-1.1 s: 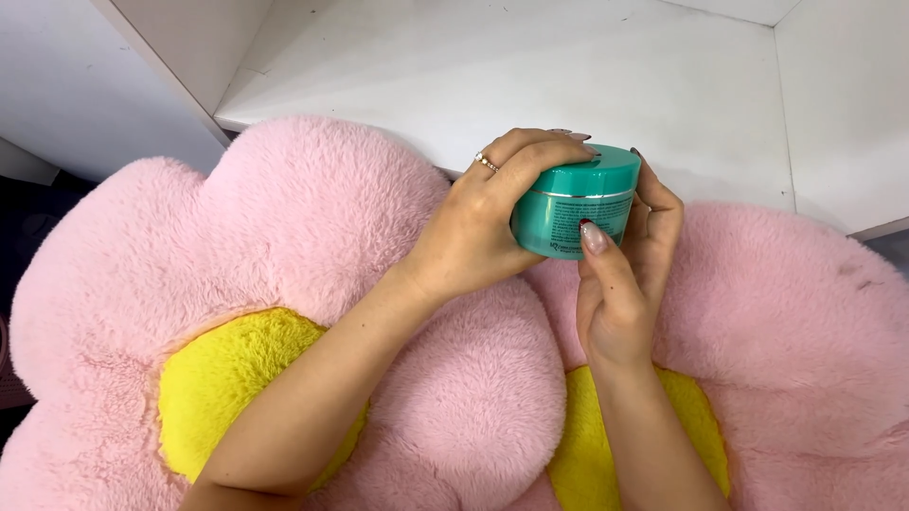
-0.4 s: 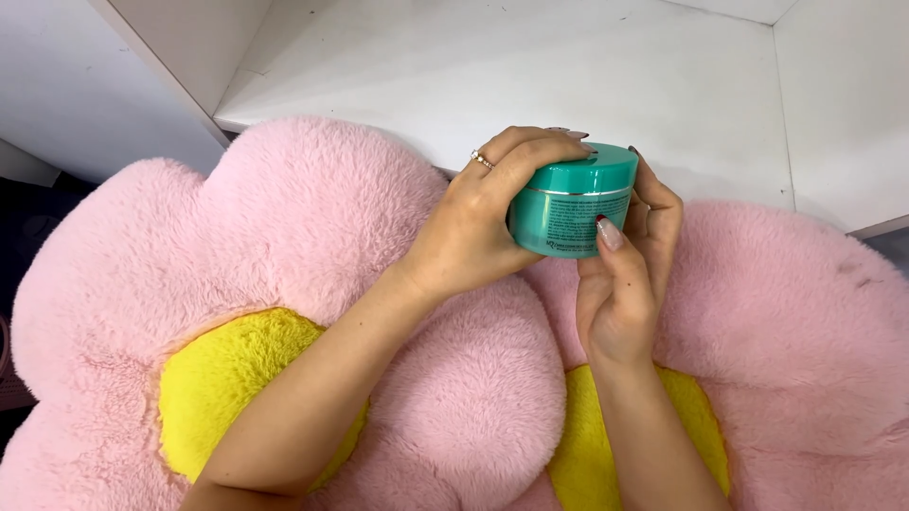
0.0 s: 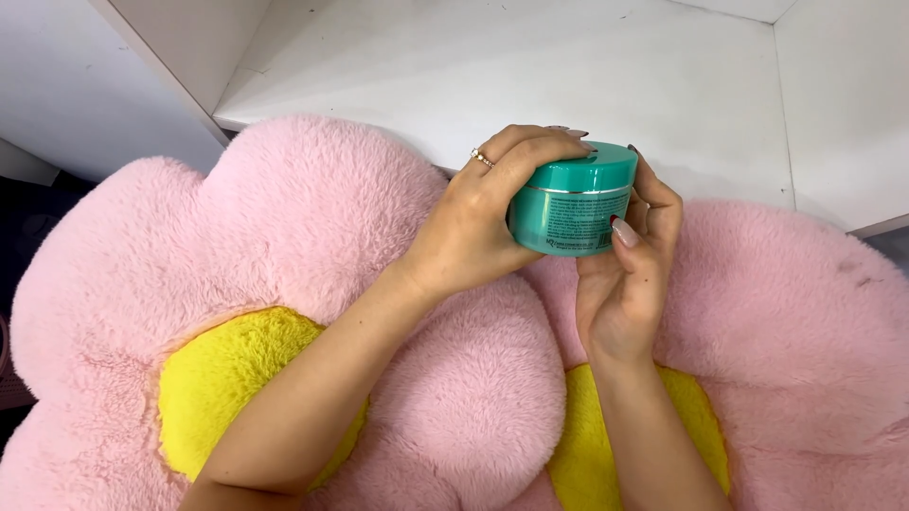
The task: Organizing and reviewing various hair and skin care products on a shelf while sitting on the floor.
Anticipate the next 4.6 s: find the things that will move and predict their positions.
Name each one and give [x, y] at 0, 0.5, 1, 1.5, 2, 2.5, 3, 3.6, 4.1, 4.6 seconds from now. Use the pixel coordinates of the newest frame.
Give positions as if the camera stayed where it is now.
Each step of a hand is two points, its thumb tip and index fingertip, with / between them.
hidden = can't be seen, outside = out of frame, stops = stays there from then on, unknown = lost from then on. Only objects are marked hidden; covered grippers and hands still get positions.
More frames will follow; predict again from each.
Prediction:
teal cream jar: [572, 199] [572, 199] [590, 201] [605, 212] [619, 222] [573, 206] [544, 190] [247, 40] [202, 27] outside
left hand: [569, 228]/[580, 149] [568, 229]/[579, 147] [558, 235]/[616, 172] [569, 261]/[588, 138] [591, 284]/[611, 162] [574, 228]/[605, 154] [538, 213]/[549, 114] [301, 95]/[236, 1] [292, 104]/[215, 1] [251, 43]/outside
right hand: [625, 227]/[637, 160] [612, 230]/[635, 161] [671, 196]/[604, 159] [636, 237]/[646, 132] [636, 190]/[596, 185] [637, 184]/[585, 154] [628, 192]/[607, 142] [543, 213]/[537, 174] [387, 303]/[383, 235] [399, 283]/[397, 219]

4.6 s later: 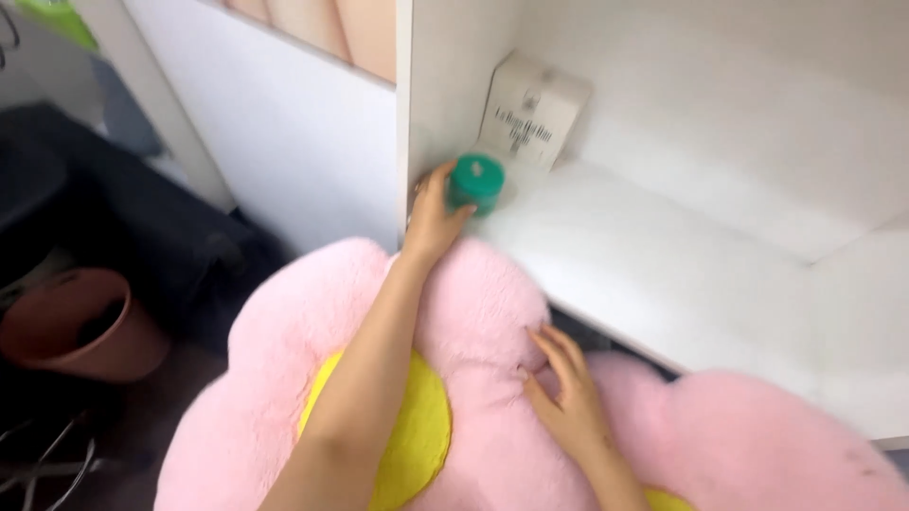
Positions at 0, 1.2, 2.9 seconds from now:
teal cream jar: [476, 185] hidden [542, 188]
left hand: [469, 204]/[454, 159] outside unknown

